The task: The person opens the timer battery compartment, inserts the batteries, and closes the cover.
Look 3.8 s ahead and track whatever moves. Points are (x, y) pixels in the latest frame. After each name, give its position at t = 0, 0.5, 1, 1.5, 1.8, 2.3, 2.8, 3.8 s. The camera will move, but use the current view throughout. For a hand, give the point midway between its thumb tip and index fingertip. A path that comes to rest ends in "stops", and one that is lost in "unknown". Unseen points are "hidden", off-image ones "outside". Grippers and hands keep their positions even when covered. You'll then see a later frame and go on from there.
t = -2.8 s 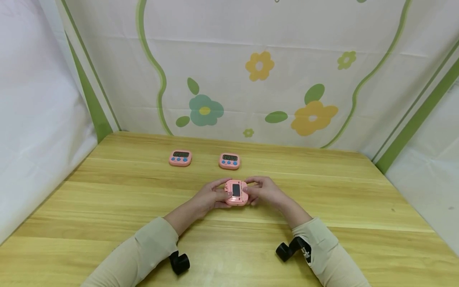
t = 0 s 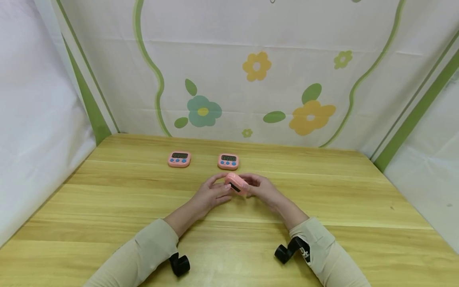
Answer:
pink digital timer: (237, 184) (236, 187) (236, 186) (238, 187) (246, 182) (270, 167) (278, 163) (281, 167)
left hand: (229, 181) (229, 182) (229, 186) (230, 186) (233, 189) (234, 191) stops
right hand: (239, 181) (238, 189) (239, 188) (241, 188) (249, 183) (274, 170) (281, 165) (286, 167)

